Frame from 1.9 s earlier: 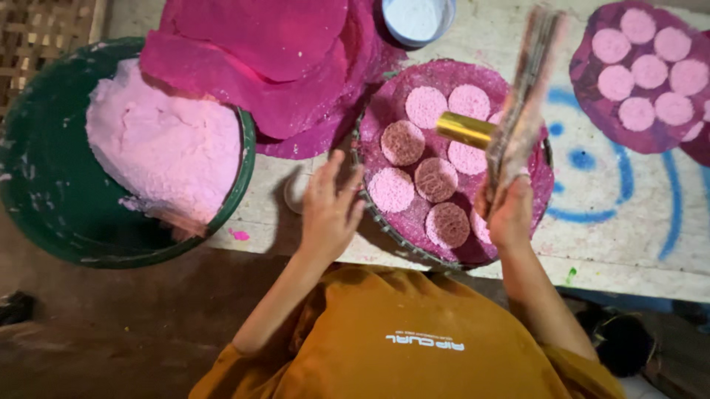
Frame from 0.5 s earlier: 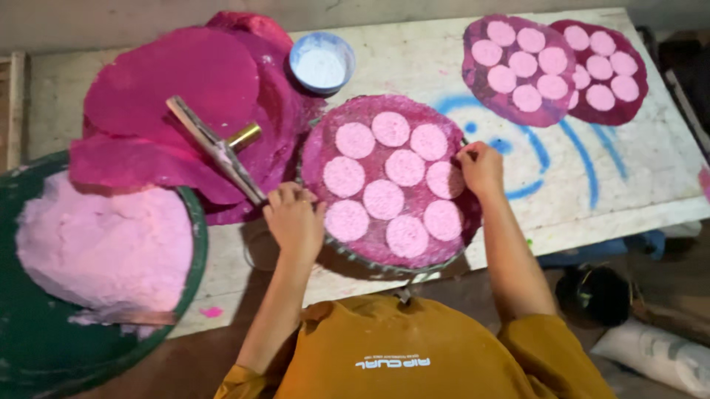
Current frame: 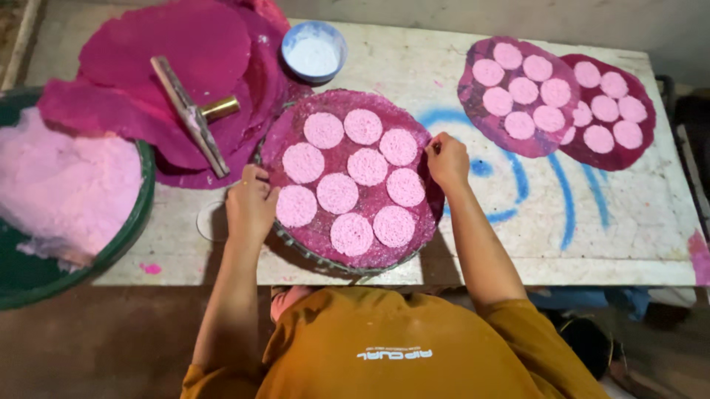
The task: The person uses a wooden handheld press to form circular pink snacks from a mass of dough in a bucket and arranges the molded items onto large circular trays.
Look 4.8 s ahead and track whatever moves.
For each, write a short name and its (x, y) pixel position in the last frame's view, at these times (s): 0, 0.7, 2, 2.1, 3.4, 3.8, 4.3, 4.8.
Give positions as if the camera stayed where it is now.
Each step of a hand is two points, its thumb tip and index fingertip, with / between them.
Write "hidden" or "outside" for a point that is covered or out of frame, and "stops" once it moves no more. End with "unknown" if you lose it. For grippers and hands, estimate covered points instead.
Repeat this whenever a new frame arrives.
wooden press half with brass barrel: (195, 117) (195, 117) (195, 117) (195, 117) (340, 129) (163, 327) (42, 366) outside
wooden press half with white plunger: (185, 114) (185, 114) (185, 114) (185, 114) (365, 125) (220, 323) (72, 368) outside
magenta mesh sheet with ten pink snacks: (348, 181) (392, 180) (551, 207) (551, 207) (551, 207) (551, 207) hidden hidden
pale pink ring mold: (217, 222) hidden hidden hidden (316, 205) (315, 185) stops
left hand: (279, 188)/(265, 176) (319, 170)/(307, 156) (237, 212)/(230, 201) (222, 234)/(213, 223) (286, 219)/(280, 186) (266, 290)/(282, 272) (78, 350)/(98, 321) outside
right hand: (427, 146)/(436, 143) (484, 148)/(486, 152) (488, 217)/(489, 209) (442, 194)/(440, 185) (373, 175)/(374, 161) (272, 318)/(264, 262) (133, 338)/(146, 316) outside

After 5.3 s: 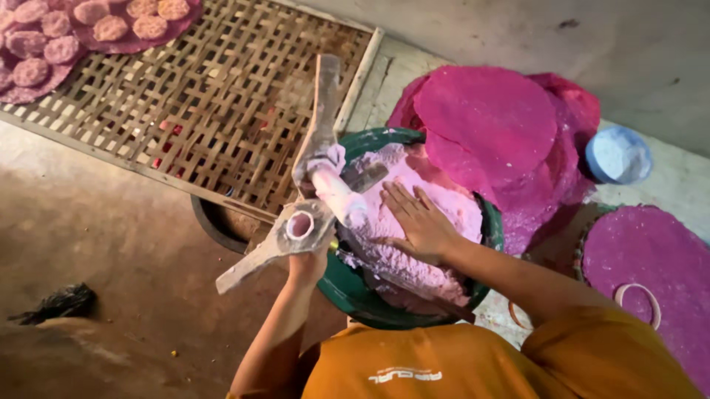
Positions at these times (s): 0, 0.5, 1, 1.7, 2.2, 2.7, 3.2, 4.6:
wooden press half with brass barrel: (300, 227) (300, 219) (289, 213) (293, 210) (297, 197) (367, 230) (342, 201) (357, 220)
wooden press half with white plunger: (318, 161) (323, 154) (302, 153) (308, 150) (315, 140) (400, 193) (363, 143) (402, 183)
thin wooden spatula: (433, 299) (433, 299) (392, 269) (365, 235) (406, 258) (430, 235) (431, 203) (528, 230)
left hand: (331, 225)/(325, 216) (330, 218)/(325, 204) (323, 213)/(317, 204) (324, 211)/(318, 197) (328, 194)/(311, 170) (376, 237)/(374, 191) (360, 196)/(343, 160) (362, 221)/(360, 194)
right hand: (385, 243)/(387, 193) (366, 189)/(376, 139) (399, 274)/(384, 247) (373, 255)/(374, 227) (425, 270)/(403, 255) (440, 241)/(425, 226) (451, 239)/(438, 200) (441, 245)/(435, 230)

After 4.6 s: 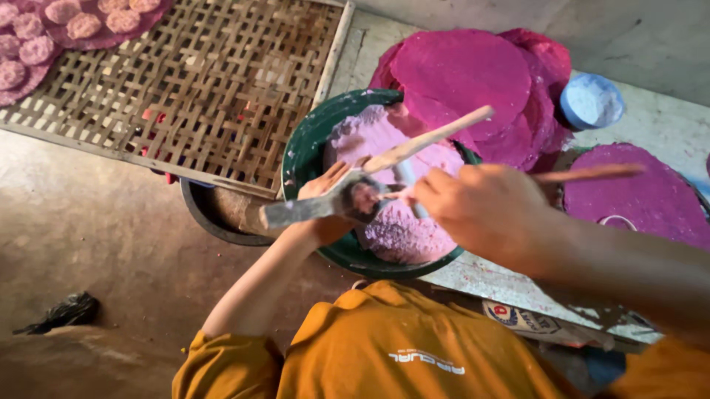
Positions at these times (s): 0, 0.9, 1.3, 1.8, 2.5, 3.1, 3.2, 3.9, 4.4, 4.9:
wooden press half with brass barrel: (357, 197) (360, 174) (323, 163) (450, 234) (629, 269) outside (684, 247) (623, 226) (611, 225) (603, 222)
wooden press half with white plunger: (397, 157) (368, 109) (345, 103) (611, 200) (692, 276) outside outside (658, 217) (644, 220) (630, 216)
pale pink ring mold: (617, 227) (617, 227) (617, 227) (617, 227) (590, 235) (570, 242) stops
thin wooden spatula: (521, 180) (420, 195) (421, 237) (425, 243) stops
left hand: (362, 200)/(357, 173) (367, 176)/(348, 140) (346, 186)/(347, 170) (471, 263)/(472, 233) (626, 298)/(649, 296) (584, 229)/(570, 210) (628, 205)/(613, 188) (574, 157)/(591, 154) (563, 161)/(575, 162) (561, 146)/(577, 152)
right hand: (441, 208)/(434, 195) (427, 215)/(420, 197) (440, 249)/(423, 215) (626, 220)/(614, 141) outside/(681, 271) outside outside/(690, 285) (688, 237)/(666, 280) (676, 237)/(666, 277) (660, 237)/(643, 273)

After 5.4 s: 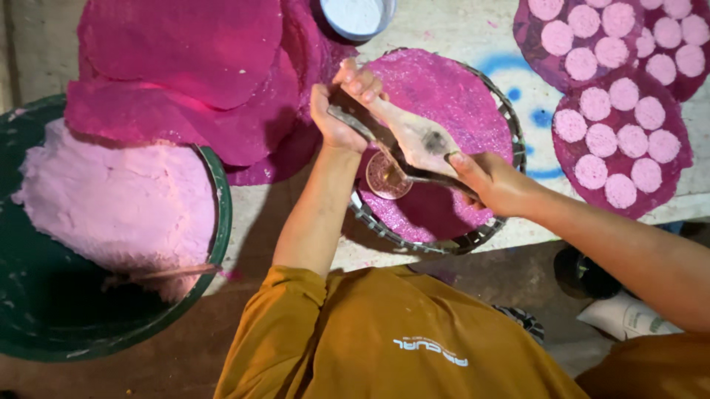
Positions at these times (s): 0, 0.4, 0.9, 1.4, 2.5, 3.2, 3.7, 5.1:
wooden press half with brass barrel: (397, 161) (421, 146) (508, 150) (414, 146) (367, 115) (380, 115) (405, 105) (593, 192)
wooden press half with white plunger: (424, 141) (466, 141) (563, 153) (448, 127) (387, 98) (404, 98) (428, 94) (624, 182)
pale pink ring mold: (389, 175) (389, 175) (391, 148) (371, 135) (371, 135) (371, 135) (378, 140) (433, 122)
left hand: (324, 79)/(345, 79) (356, 108)/(377, 90) (391, 186)/(379, 101) (341, 65)/(373, 50) (279, 35)/(312, 54) (298, 32)/(328, 51) (333, 87)/(353, 96) (426, 135)/(443, 57)
right hand: (455, 157)/(462, 193) (499, 176)/(464, 194) (581, 195)/(502, 184) (484, 154)/(450, 189) (413, 113)/(419, 122) (426, 110)/(431, 125) (457, 116)/(455, 144) (617, 242)/(565, 221)

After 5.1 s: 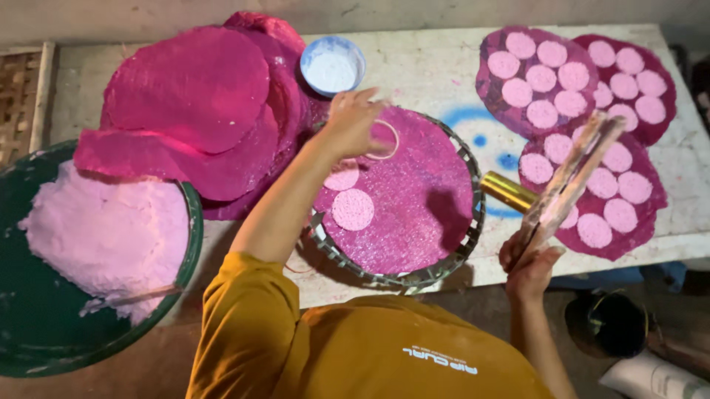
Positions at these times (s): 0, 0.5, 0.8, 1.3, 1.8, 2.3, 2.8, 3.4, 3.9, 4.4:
wooden press half with brass barrel: (540, 205) (374, 200) (160, 343) outside outside outside outside outside outside outside
wooden press half with white plunger: (566, 194) (419, 199) (189, 350) (13, 378) outside outside outside outside outside outside
pale pink ring mold: (378, 140) (357, 125) stops
thin wooden spatula: (135, 297) (135, 297) (135, 297) (135, 297) (135, 297) (91, 232) (101, 145) (62, 173) (19, 237) outside
left hand: (381, 154)/(387, 88) (298, 208)/(319, 149) (172, 328)/(188, 298) outside/(14, 321) outside outside outside outside outside outside
right hand: (564, 251)/(521, 235) (430, 246)/(420, 228) (216, 347)/(206, 276) (5, 360)/(67, 317) (130, 242)/(120, 231) (118, 241)/(119, 224) (157, 161)/(146, 136) (120, 186)/(102, 167) (75, 235)/(66, 224) outside

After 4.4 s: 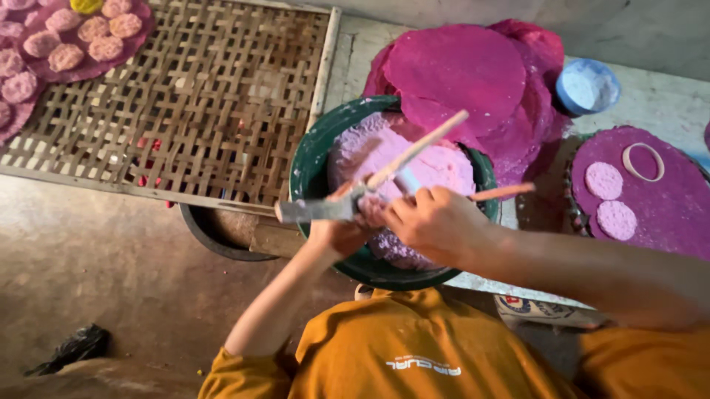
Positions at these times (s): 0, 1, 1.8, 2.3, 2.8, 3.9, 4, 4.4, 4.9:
wooden press half with brass barrel: (361, 206) (354, 173) (370, 190) (339, 167) (337, 153) (650, 273) (654, 269) (669, 258) outside
wooden press half with white plunger: (396, 166) (374, 114) (408, 146) (351, 107) (343, 98) (709, 285) (696, 275) outside outside
round woven tray with pink liner: (646, 211) (646, 211) (646, 211) (646, 211) (646, 211) (646, 211) (646, 211) (613, 220) (615, 228)
thin wooden spatula: (466, 198) (443, 200) (491, 204) (393, 204) (401, 222) (376, 264) stops
left hand: (378, 202)/(364, 172) (369, 174)/(346, 127) (383, 202)/(380, 158) (351, 166)/(328, 128) (351, 161)/(325, 124) (657, 303)/(681, 292) (689, 306)/(696, 286) (569, 162)/(554, 148) (523, 220)/(506, 207)
right hand: (410, 216)/(406, 206) (452, 216)/(444, 198) (417, 211)/(415, 202) (412, 220)/(401, 202) (422, 239)/(413, 225) (701, 306)/outside outside (704, 339)/(673, 310) outside

